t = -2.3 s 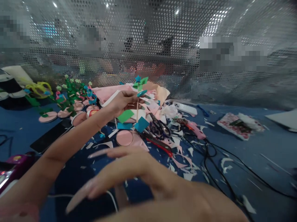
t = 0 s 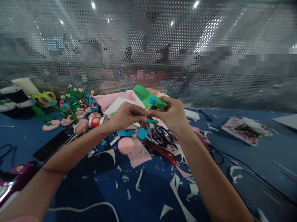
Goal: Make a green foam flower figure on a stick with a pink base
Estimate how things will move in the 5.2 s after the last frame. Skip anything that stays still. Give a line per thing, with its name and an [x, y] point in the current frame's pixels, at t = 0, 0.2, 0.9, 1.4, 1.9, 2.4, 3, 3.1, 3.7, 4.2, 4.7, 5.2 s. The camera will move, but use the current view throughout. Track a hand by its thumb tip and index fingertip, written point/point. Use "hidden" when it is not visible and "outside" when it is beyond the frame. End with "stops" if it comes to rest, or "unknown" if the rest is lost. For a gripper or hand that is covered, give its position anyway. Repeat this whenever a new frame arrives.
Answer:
wooden stick with blue foam flower: [147, 113] [143, 113] [136, 107] [138, 106] [138, 107] [142, 110] [145, 114] [145, 114] [146, 112] [140, 110] [145, 113] [145, 113]
green foam strip: [147, 97] [146, 95] [139, 95] [129, 93] [137, 92] [145, 96] [146, 96] [146, 97] [143, 95] [139, 94] [145, 95] [144, 97]
left hand: [155, 124]/[152, 119] [152, 118]/[147, 116] [143, 107]/[139, 108] [146, 111]/[140, 110] [145, 108]/[142, 109] [149, 114]/[146, 115] [147, 118]/[150, 117] [144, 117]/[148, 119] [146, 115]/[145, 121] [148, 112]/[145, 115] [145, 118]/[149, 118] [145, 118]/[146, 119]
right hand: [142, 113]/[152, 108] [146, 112]/[153, 105] [161, 100]/[156, 104] unknown

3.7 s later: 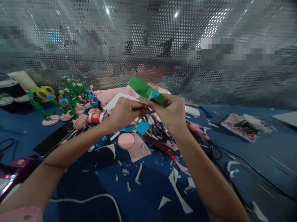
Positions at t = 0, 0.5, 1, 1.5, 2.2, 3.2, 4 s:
wooden stick with blue foam flower: [147, 107] [141, 105] [146, 108] [146, 108] [140, 105] [145, 109] [147, 109]
green foam strip: [144, 89] [140, 88] [146, 90] [146, 92] [136, 88] [146, 89] [147, 93]
left hand: [146, 110]/[145, 116] [150, 107]/[146, 110] [146, 113]/[150, 113] [146, 113]/[147, 114] [149, 107]/[144, 107] [153, 113]/[149, 112] [155, 116]/[150, 115]
right hand: [140, 103]/[146, 102] [144, 105]/[147, 97] [144, 106]/[150, 99] [142, 104]/[151, 94] [148, 101]/[155, 102] [144, 103]/[148, 98] [139, 105]/[144, 101]

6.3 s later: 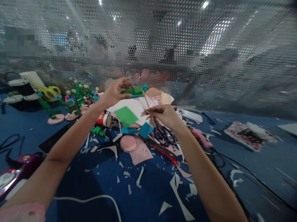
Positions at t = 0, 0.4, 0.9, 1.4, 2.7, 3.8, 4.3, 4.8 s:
wooden stick with blue foam flower: [148, 105] [150, 104] [153, 104] [148, 106] [143, 106] [135, 113] [138, 109] [142, 104]
green foam strip: [132, 92] [132, 87] [131, 96] [140, 101] [143, 119] [134, 102] [134, 101] [137, 101]
left hand: [133, 96]/[131, 80] [131, 87]/[130, 83] [134, 101]/[135, 96] [140, 111]/[140, 110] [146, 120]/[149, 119] [137, 111]/[141, 101] [135, 110]/[140, 101] [135, 108]/[140, 105]
right hand: [145, 112]/[143, 113] [147, 111]/[144, 112] [146, 110]/[148, 112] [143, 113]/[151, 116] [145, 121]/[147, 120] [138, 117]/[140, 124] [142, 113]/[140, 116] [143, 107]/[146, 113]

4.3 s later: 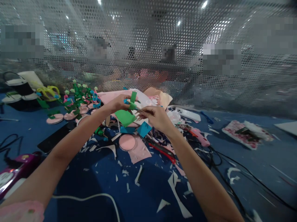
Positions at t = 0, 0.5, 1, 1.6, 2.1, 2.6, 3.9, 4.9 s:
wooden stick with blue foam flower: [136, 108] [141, 103] [148, 101] [143, 107] [141, 103] stops
green foam strip: [133, 101] [135, 100] [140, 97] [136, 102] [134, 97] [133, 97] [136, 100] [136, 99]
left hand: [134, 109]/[138, 100] [133, 107]/[139, 104] [132, 96]/[133, 99] [146, 106]/[140, 109] [143, 102]/[140, 102] [143, 103]/[140, 102] [145, 104]/[141, 103] [143, 102]/[143, 102]
right hand: [140, 112]/[138, 115] [141, 106]/[144, 112] [145, 104]/[145, 109] [133, 115]/[143, 115] [138, 114]/[143, 114] [135, 117]/[136, 116] [135, 117]/[142, 117] [135, 113]/[141, 115]

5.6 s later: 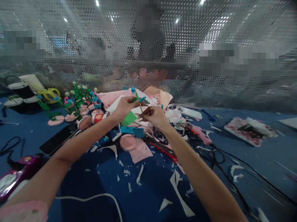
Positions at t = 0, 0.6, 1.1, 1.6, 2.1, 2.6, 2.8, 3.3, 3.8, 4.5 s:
left hand: [144, 101]/[143, 102] [143, 102]/[143, 102] [145, 104]/[144, 105] [142, 102]/[146, 100] [137, 107]/[141, 105] [140, 104]/[142, 104] [141, 103]/[142, 103] [144, 101]/[143, 105] [143, 102]/[143, 100] [143, 99]/[140, 103]
right hand: [136, 116]/[142, 116] [134, 115]/[135, 115] [139, 114]/[139, 114] [138, 113]/[137, 115] [132, 123]/[133, 124] [134, 118]/[135, 121] [136, 117]/[135, 117] [135, 118]/[135, 120] stops

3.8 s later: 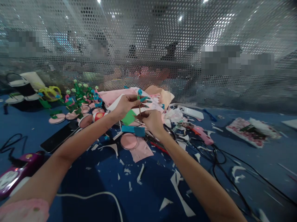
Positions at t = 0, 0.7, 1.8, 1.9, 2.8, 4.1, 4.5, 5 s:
wooden stick with blue foam flower: [140, 106] [138, 107] [140, 101] [140, 101] [138, 100] [139, 103] [139, 105] [142, 106]
left hand: [144, 101]/[145, 99] [145, 98]/[141, 102] [146, 99]/[145, 96] [146, 98]/[145, 95] [146, 98]/[143, 96] [140, 101]/[141, 100] [142, 103]/[142, 101] [145, 107]/[146, 105]
right hand: [135, 116]/[136, 117] [134, 116]/[135, 119] [133, 115]/[142, 118] [133, 117]/[138, 117] [138, 111]/[136, 111] [133, 118]/[135, 119] [133, 116]/[136, 120] [136, 118]/[140, 115]

